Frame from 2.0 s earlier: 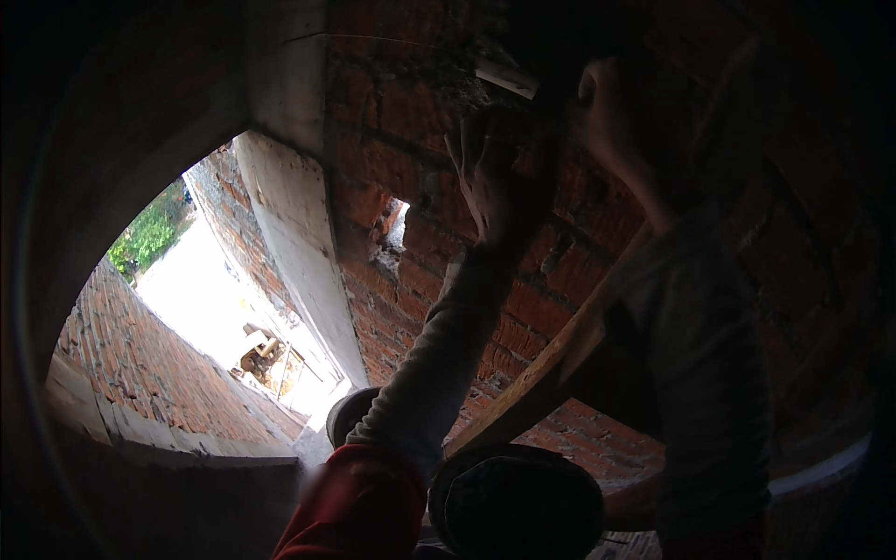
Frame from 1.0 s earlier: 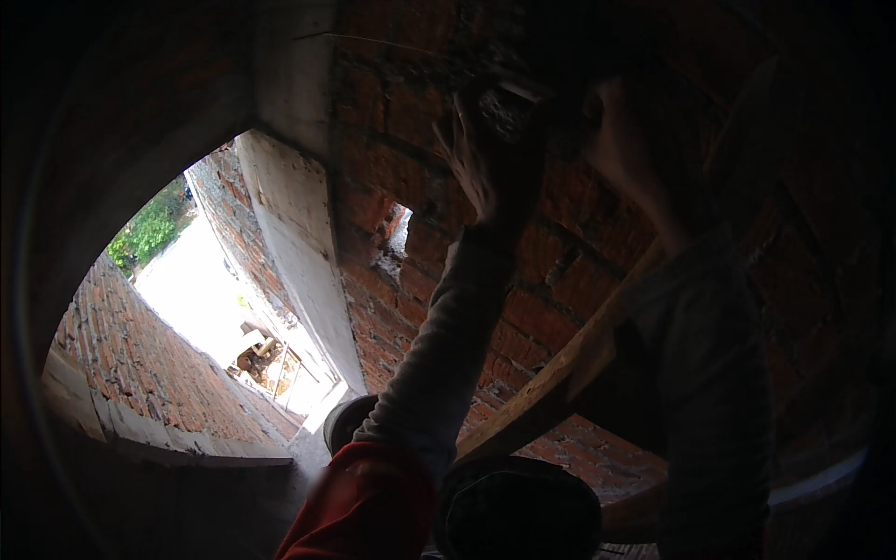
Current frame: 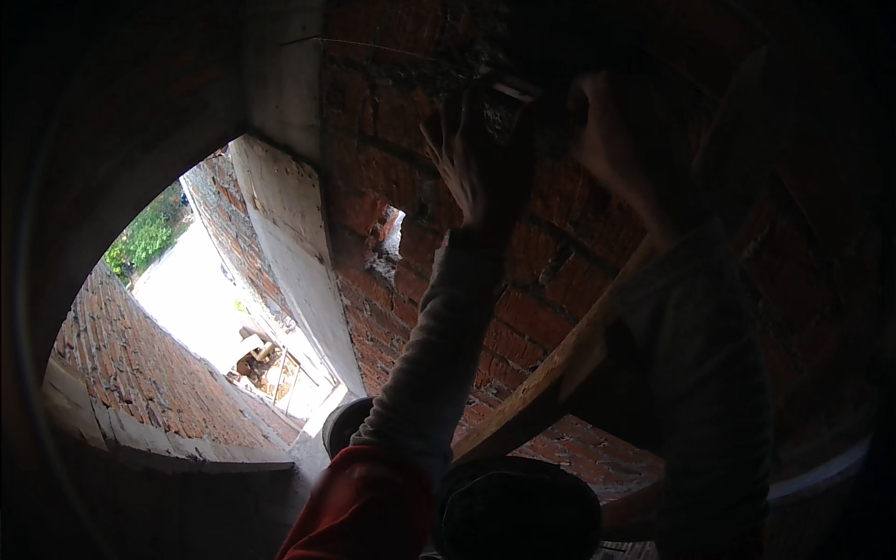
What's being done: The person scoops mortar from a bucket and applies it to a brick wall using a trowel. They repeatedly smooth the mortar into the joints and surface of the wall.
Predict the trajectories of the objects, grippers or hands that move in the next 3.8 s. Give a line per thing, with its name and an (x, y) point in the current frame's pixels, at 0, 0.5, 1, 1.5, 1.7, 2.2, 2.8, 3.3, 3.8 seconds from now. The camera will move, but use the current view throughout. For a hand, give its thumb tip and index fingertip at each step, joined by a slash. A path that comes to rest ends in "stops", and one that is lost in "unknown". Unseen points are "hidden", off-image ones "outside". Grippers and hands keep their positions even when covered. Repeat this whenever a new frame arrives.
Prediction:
left hand: (540, 108)/(501, 81) (538, 108)/(501, 76) (536, 108)/(496, 78) (538, 109)/(496, 78) (534, 108)/(489, 75) (534, 108)/(484, 74) (541, 106)/(489, 80) (538, 111)/(478, 73) (533, 110)/(473, 73)

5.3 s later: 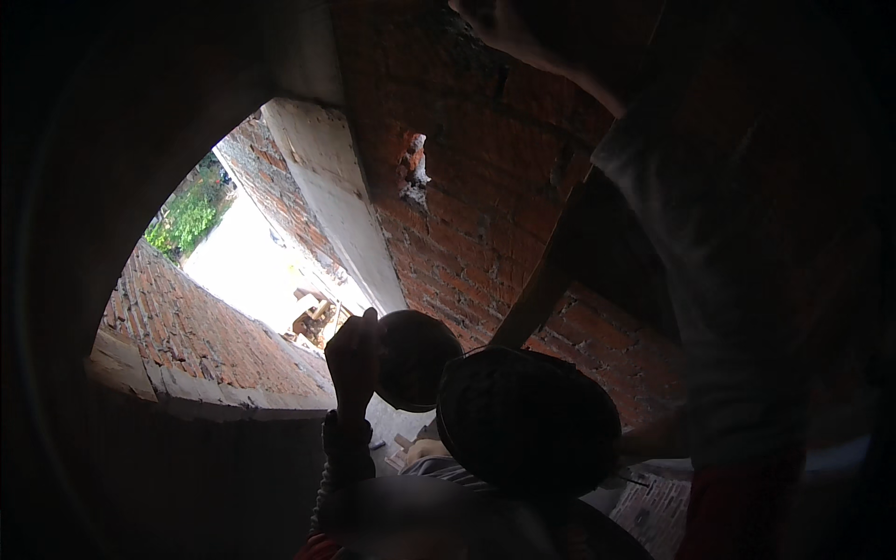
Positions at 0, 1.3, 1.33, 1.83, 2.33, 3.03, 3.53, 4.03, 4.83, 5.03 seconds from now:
pointed steel trowel: hidden (637, 475) (624, 478) (687, 528) outside outside (668, 535) (711, 479) (645, 418) (619, 396)
black bucket with wire handle: (528, 420) (572, 440) (578, 440) (615, 472) (625, 556) (578, 517) (605, 517) (626, 485) (638, 468) (638, 468)
gray mortar bucket: (413, 360) (413, 360) (413, 360) (413, 360) (413, 360) (413, 360) (413, 360) (410, 362) (361, 428) (431, 458)
left hand: (368, 323)/(375, 331) (576, 455)/(570, 480) (586, 456)/(576, 480) (691, 518)/(654, 538) (655, 492)/(641, 508) (583, 462)/(583, 461) (494, 417)/(492, 414) (444, 407)/(430, 414) (357, 403)/(379, 433) (401, 438)/(433, 469)
right hand: (472, 17)/(476, 14) (604, 504)/(601, 511) (598, 501)/(593, 504) (620, 528)/(617, 522) outside (598, 558)/outside (637, 549)/(627, 549) (663, 495)/(661, 494) (652, 473)/(661, 464) (608, 461)/(613, 454)

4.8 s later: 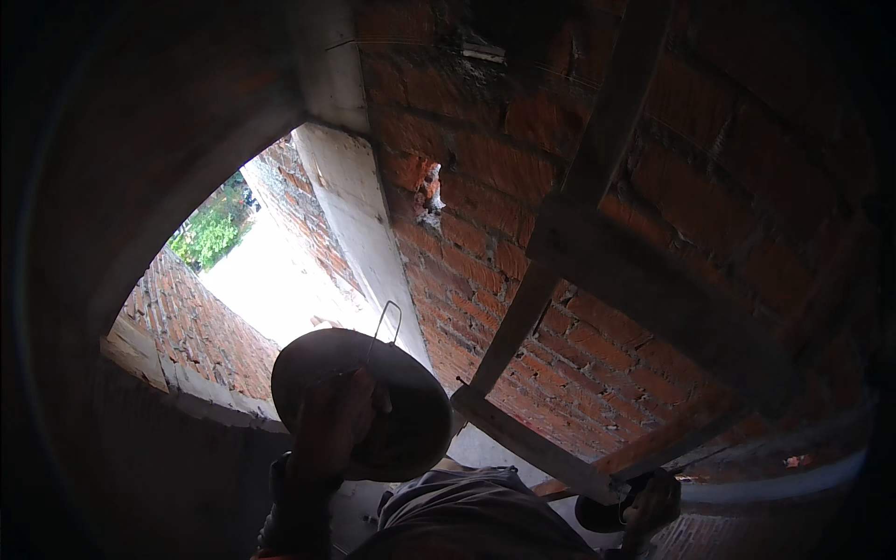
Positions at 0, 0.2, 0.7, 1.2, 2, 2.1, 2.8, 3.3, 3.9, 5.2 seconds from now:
pointed steel trowel: (641, 429) (615, 406) (622, 427) (586, 438) (595, 437) (591, 439) (549, 440) (541, 439) (389, 283) (427, 375)
gray mortar bucket: (364, 403) (423, 427) (529, 443) (507, 434) (545, 442) (550, 442) (545, 440) (499, 442) (347, 315) (378, 372)
left hand: (363, 377)/(380, 408) (396, 399)/(423, 435) (502, 400)/(515, 420) (448, 409)/(446, 378) (526, 438)/(505, 389) (533, 440)/(512, 389) (524, 444)/(499, 391) (450, 433)/(449, 410) (284, 338)/(280, 317) (349, 399)/(318, 352)
right hand: (650, 485)/(659, 475) (604, 470)/(609, 463) (619, 484)/(607, 485) (622, 504)/(627, 488) (625, 488)/(633, 481) (616, 492)/(627, 483) (582, 493)/(592, 490) (587, 485)/(592, 482) (516, 346)/(507, 327) (475, 408)/(485, 402)

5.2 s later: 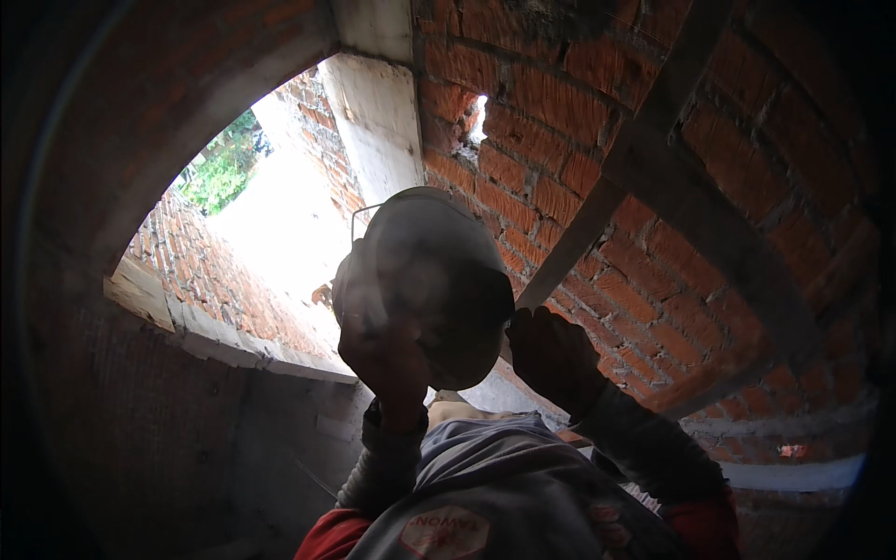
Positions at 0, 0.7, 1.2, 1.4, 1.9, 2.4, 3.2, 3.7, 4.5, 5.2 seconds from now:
pointed steel trowel: (473, 298) (424, 174) outside (541, 34) (486, 266) (476, 255) outside outside outside outside
gray mortar bucket: (427, 288) (425, 257) (388, 283) (393, 270) (423, 261) (419, 245) (403, 272) (394, 288) stops
left hand: (393, 318)/(363, 264) (359, 269)/(355, 243) (341, 293)/(326, 263) (360, 277)/(331, 253) (414, 286)/(382, 248) (367, 256)/(352, 229) (366, 279)/(343, 251) (358, 297)/(335, 272) stops
right hand: (521, 335)/(531, 330) (555, 256)/(576, 253) outside/(723, 15) (673, 83)/(686, 84) (537, 301)/(542, 292) (534, 287)/(543, 278) outside outside/(640, 0) outside outside

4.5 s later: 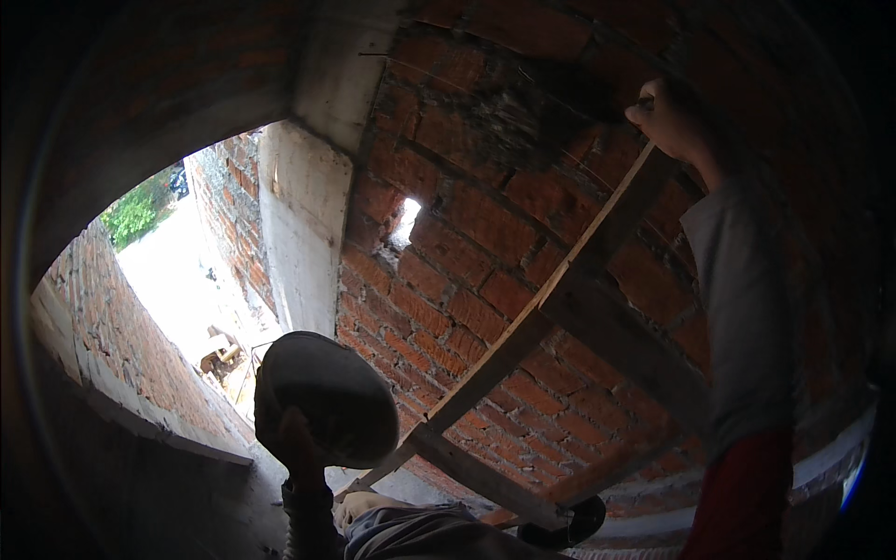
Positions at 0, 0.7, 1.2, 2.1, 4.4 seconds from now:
pointed steel trowel: (574, 95) (547, 114) (421, 254) (410, 389) (486, 87)
gray mortar bucket: (328, 399) (330, 400) (333, 396) (344, 368) (289, 447)
left hand: (289, 412)/(267, 374) (292, 409)/(270, 375) (300, 407)/(271, 375) (308, 396)/(280, 351) (257, 460)/(236, 437)
right hand: (627, 106)/(644, 109) (606, 148)/(630, 134) (526, 255)/(544, 237) (467, 417)/(474, 412) (556, 87)/(552, 70)

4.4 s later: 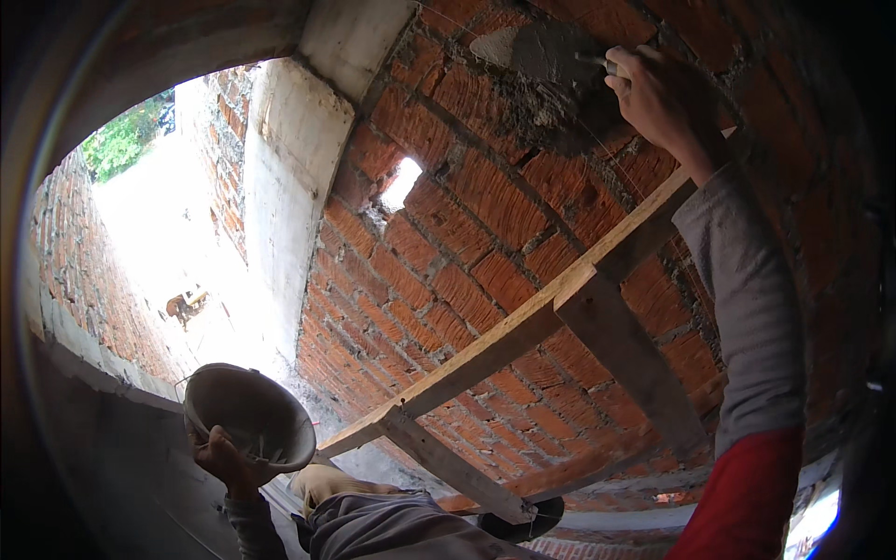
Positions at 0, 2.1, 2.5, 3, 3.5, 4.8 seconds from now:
pointed steel trowel: (535, 52) (518, 112) (521, 111) (574, 127) (593, 91) (611, 59)
gray mortar bucket: (251, 417) (261, 394) (260, 391) (268, 388) stops
left hand: (216, 430)/(195, 403) (221, 406)/(195, 380) (223, 403)/(198, 377) (229, 402)/(206, 371) stops
right hand: (613, 72)/(612, 55) (586, 119)/(578, 107) (605, 134)/(608, 127) (643, 125)/(651, 112) (666, 112)/(674, 102) (696, 59)/(693, 41)

